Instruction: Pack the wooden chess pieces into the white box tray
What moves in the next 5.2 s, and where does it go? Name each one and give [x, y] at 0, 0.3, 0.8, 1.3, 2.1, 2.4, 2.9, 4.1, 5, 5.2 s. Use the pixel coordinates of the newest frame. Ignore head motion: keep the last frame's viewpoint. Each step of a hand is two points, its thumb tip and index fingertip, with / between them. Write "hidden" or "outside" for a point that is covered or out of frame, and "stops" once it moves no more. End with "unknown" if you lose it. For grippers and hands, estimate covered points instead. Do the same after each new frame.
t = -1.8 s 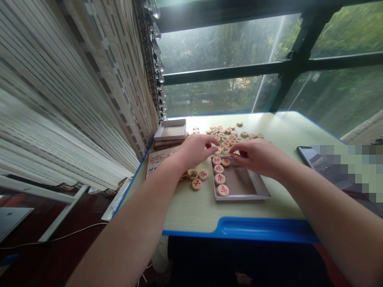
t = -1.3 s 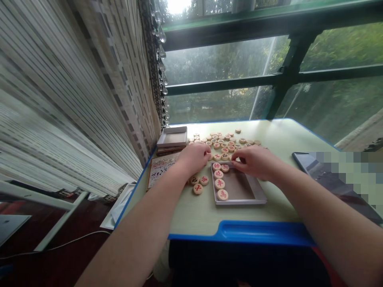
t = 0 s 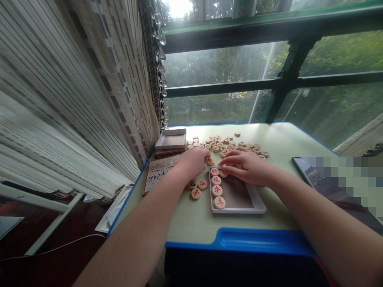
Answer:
round wooden chess piece with red character: hidden hidden hidden [228, 160] [227, 159] [226, 170] stops
left hand: [201, 161]/[210, 159] [201, 161]/[209, 161] [202, 160]/[209, 161] [205, 162]/[212, 163] [204, 163]/[212, 164] [204, 163]/[212, 164] [204, 164]/[213, 164] [206, 164]/[212, 164] [201, 163]/[202, 164] [195, 183]/[193, 178]
right hand: [224, 168]/[219, 166] [224, 166]/[219, 165] [225, 160]/[222, 163] [228, 160]/[224, 160] [229, 162]/[232, 158] [228, 172]/[229, 169] [225, 174]/[225, 172] [227, 174]/[224, 171] [233, 168]/[231, 170] [232, 166]/[231, 169]

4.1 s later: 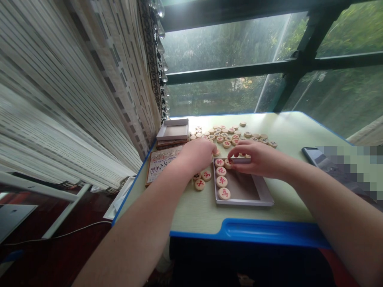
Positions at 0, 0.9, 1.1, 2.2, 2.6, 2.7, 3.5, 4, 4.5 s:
round wooden chess piece with red cross-shaped character: [199, 184] [199, 184] [199, 184] [200, 175] [212, 156] [218, 152] [229, 147] [230, 146] [231, 143]
left hand: [210, 155]/[216, 154] [204, 153]/[205, 155] [198, 173]/[196, 169] [201, 183]/[199, 173] [215, 162]/[218, 158] [219, 161]/[221, 156] [231, 154]/[228, 145] [228, 153]/[236, 146] [232, 150]/[227, 144]
right hand: [232, 165]/[228, 162] [238, 159]/[235, 160] [237, 157]/[235, 159] [236, 157]/[234, 158] [241, 154]/[230, 141] [239, 153]/[230, 146] [232, 150]/[227, 155] [231, 152]/[229, 154] [233, 150]/[233, 154]

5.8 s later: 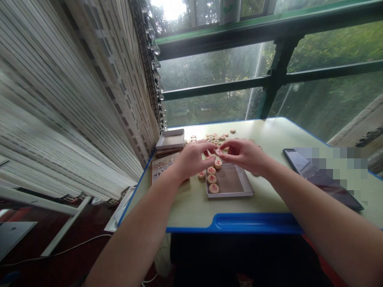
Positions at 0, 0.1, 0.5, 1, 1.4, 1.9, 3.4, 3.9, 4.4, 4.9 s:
round wooden chess piece with red cross-shaped character: [218, 151] [221, 155] [227, 172] [223, 171] [221, 172] stops
left hand: [214, 158]/[219, 151] [209, 157]/[217, 154] [204, 155]/[212, 156] [205, 155]/[211, 156] [205, 155]/[211, 157] [205, 156]/[211, 158] [192, 158]/[206, 156] [194, 159]/[205, 156] stops
right hand: [218, 157]/[219, 154] [220, 160]/[222, 157] [229, 175]/[231, 173] [229, 173]/[229, 172] [227, 172]/[228, 171] [227, 171]/[226, 170] [228, 151]/[221, 147] [223, 155]/[217, 155] [222, 156]/[219, 157] [220, 160]/[217, 161]

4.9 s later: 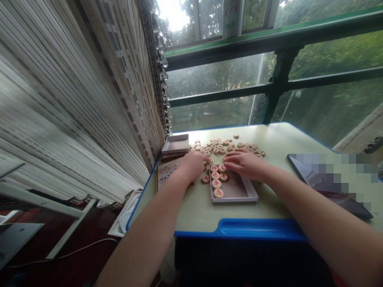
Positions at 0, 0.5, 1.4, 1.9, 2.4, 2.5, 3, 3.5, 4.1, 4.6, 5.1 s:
left hand: [201, 164]/[211, 161] [201, 164]/[210, 160] [208, 156]/[206, 150] [207, 156]/[209, 152] [202, 173]/[211, 158] [201, 167]/[209, 157] [200, 169]/[206, 167] [206, 164]/[204, 162] [201, 164]/[207, 164] [205, 165]/[204, 164] unknown
right hand: [224, 165]/[222, 165] [228, 156]/[225, 158] [228, 159]/[227, 162] [229, 160]/[227, 162] [230, 162]/[227, 164] [230, 163]/[228, 163] [231, 162]/[229, 164] [230, 164]/[228, 166] [226, 162]/[226, 163] [227, 157]/[225, 157] [224, 157]/[223, 159]

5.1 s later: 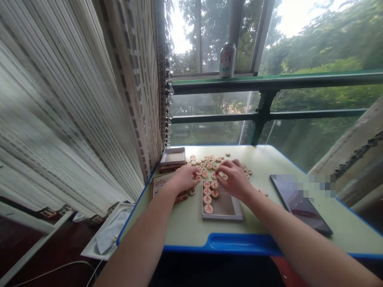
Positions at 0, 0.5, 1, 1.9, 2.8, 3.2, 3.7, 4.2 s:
round wooden chess piece with red character: [199, 174] [200, 172] [202, 170] [209, 174] [218, 178] [217, 187] [216, 190] [217, 191]
right hand: [218, 173]/[217, 175] [216, 179]/[212, 174] [216, 171]/[215, 171] [222, 167]/[219, 166] [221, 185]/[218, 182] [219, 195]/[215, 189] [218, 196]/[214, 191] [220, 195]/[216, 193]

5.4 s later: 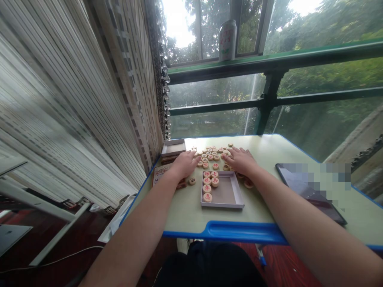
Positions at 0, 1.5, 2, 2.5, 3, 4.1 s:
left hand: [201, 157]/[198, 154] [197, 163]/[200, 164] [196, 166]/[203, 163] [195, 167]/[202, 168] [197, 165]/[202, 165] [192, 162]/[198, 161]
right hand: [222, 155]/[227, 150] [224, 159]/[220, 158] [233, 157]/[224, 152] [221, 154]/[221, 151] [217, 155]/[218, 155] [219, 151]/[219, 151]

